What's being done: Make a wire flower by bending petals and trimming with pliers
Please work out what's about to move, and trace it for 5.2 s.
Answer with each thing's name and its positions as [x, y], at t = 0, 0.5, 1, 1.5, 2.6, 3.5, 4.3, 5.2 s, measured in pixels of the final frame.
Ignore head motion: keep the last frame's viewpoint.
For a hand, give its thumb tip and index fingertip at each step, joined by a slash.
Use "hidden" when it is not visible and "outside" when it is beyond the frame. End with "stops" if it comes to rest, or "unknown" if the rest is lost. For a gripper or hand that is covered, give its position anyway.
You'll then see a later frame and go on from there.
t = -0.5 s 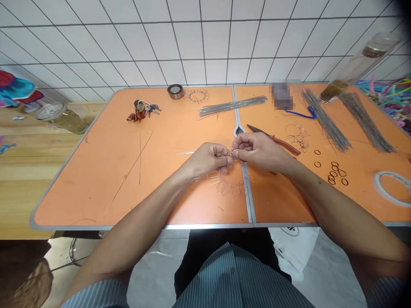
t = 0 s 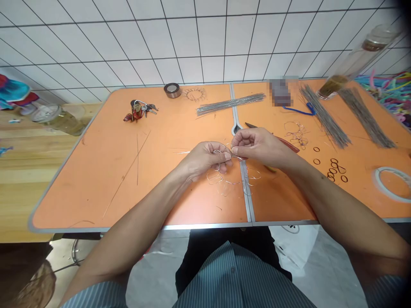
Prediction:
left hand: [235, 157]/[229, 159] [234, 155]/[229, 157] [235, 148]/[230, 157] [235, 154]/[230, 158] [233, 150]/[228, 153] [232, 150]/[228, 153] [235, 154]/[229, 155] [233, 154]/[229, 157]

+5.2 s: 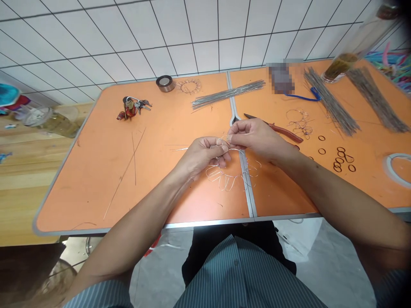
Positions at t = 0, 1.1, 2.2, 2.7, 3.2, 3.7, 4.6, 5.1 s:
looped wire flower: [231, 167] [224, 156] [222, 156] [221, 154] [221, 153] [221, 153] [217, 148] [213, 150]
red-handled long-nose pliers: [272, 126] [272, 126] [272, 126] [272, 126] [272, 126] [271, 129] [260, 127] [259, 130]
left hand: [232, 148]/[228, 152] [223, 135]/[222, 138] [221, 128]/[217, 138] [221, 125]/[214, 136] [219, 126]/[213, 136] [218, 129]/[212, 137] [212, 121]/[206, 131] [211, 124]/[207, 135]
right hand: [228, 143]/[232, 143] [224, 140]/[227, 142] [223, 140]/[224, 144] [222, 140]/[222, 142] [241, 131]/[240, 130] [272, 141]/[272, 132] [265, 138]/[261, 138] [266, 131]/[259, 131]

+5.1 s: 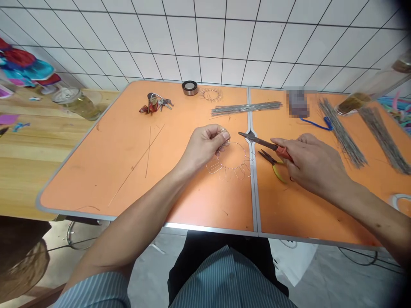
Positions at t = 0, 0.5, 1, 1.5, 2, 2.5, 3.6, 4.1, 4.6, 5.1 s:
looped wire flower: [230, 158] [229, 161] [226, 161] [226, 162] [227, 164] [227, 166] [237, 156] [237, 160] [238, 161] [239, 157]
red-handled long-nose pliers: [275, 148] [267, 147] [266, 144] [266, 146] [267, 149] [267, 151] [288, 141] [281, 150] [288, 144] [288, 145]
left hand: [233, 134]/[227, 144] [229, 134]/[226, 143] [229, 135]/[226, 144] [230, 137]/[226, 145] [230, 139]/[226, 148] [231, 140]/[228, 148] [239, 128]/[232, 138] [241, 133]/[235, 142] [239, 134]/[234, 142] [239, 133]/[233, 137]
right hand: [282, 150]/[273, 149] [281, 150]/[273, 142] [276, 145]/[274, 140] [277, 147]/[275, 144] [273, 149]/[279, 152] [274, 153]/[279, 158] [292, 147]/[288, 148] [289, 150]/[286, 155] [287, 148]/[293, 149] [250, 148]/[247, 147]

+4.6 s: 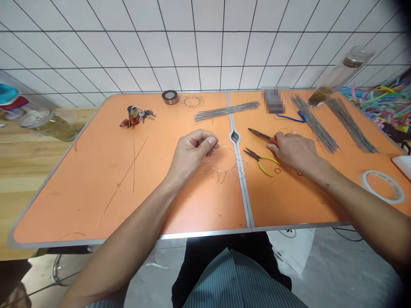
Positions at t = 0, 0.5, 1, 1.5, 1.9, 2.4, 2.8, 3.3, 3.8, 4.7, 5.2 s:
looped wire flower: [222, 162] [223, 158] [223, 153] [221, 159] [220, 159] [219, 161] [219, 160] [219, 160] [222, 156] [224, 153] [221, 149]
left hand: [219, 137]/[216, 144] [218, 135]/[214, 139] [219, 137]/[215, 139] [217, 131]/[216, 142] [216, 133]/[212, 143] [214, 137]/[213, 143] [215, 131]/[213, 141] [216, 132]/[213, 141] [216, 136]/[213, 141] [216, 138]/[216, 136] [215, 136]/[213, 140]
right hand: [269, 143]/[275, 143] [232, 148]/[230, 148] [232, 152]/[230, 157] [234, 147]/[233, 157] [235, 146]/[233, 153] [232, 149]/[231, 156] [232, 149]/[230, 155] [233, 149]/[230, 154] [236, 145]/[234, 150] [237, 143]/[236, 149] [232, 145]/[234, 150]

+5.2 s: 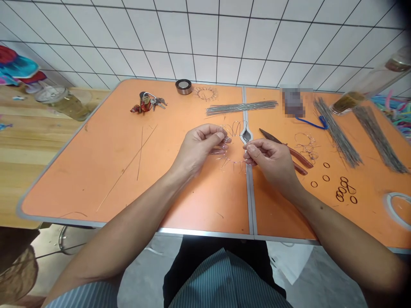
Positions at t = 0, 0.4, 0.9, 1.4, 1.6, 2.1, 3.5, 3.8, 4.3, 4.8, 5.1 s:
looped wire flower: [232, 148] [235, 160] [233, 162] [234, 162] [234, 163] [234, 165] [235, 171] stops
left hand: [229, 133]/[226, 137] [236, 142]/[231, 146] [236, 143]/[230, 146] [236, 143]/[229, 146] [235, 144]/[229, 147] [236, 148]/[232, 150] [240, 156]/[236, 156] [238, 157]/[236, 155] [238, 159]/[236, 158] [240, 145]/[237, 152] [241, 145]/[238, 152]

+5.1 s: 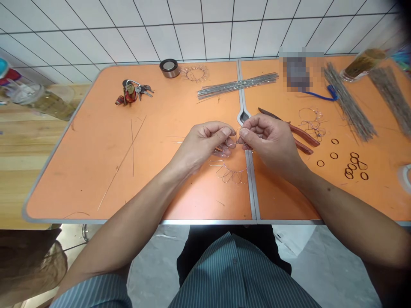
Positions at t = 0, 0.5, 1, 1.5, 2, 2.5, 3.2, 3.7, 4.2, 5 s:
looped wire flower: [233, 156] [230, 141] [233, 148] [233, 149] [233, 147] [233, 148] [232, 145] [231, 150] stops
left hand: [237, 128]/[234, 136] [226, 116]/[221, 124] [234, 130]/[229, 134] [236, 127]/[228, 141] [232, 126]/[226, 138] [233, 125]/[224, 136] [232, 127]/[227, 130] [233, 125]/[226, 134] stops
right hand: [236, 132]/[244, 136] [237, 129]/[243, 135] [237, 133]/[243, 142] [237, 131]/[243, 139] [241, 129]/[245, 137] [238, 128]/[246, 138] [235, 132]/[241, 138] [236, 138]/[239, 135] [234, 139]/[236, 135] [237, 135]/[241, 133]

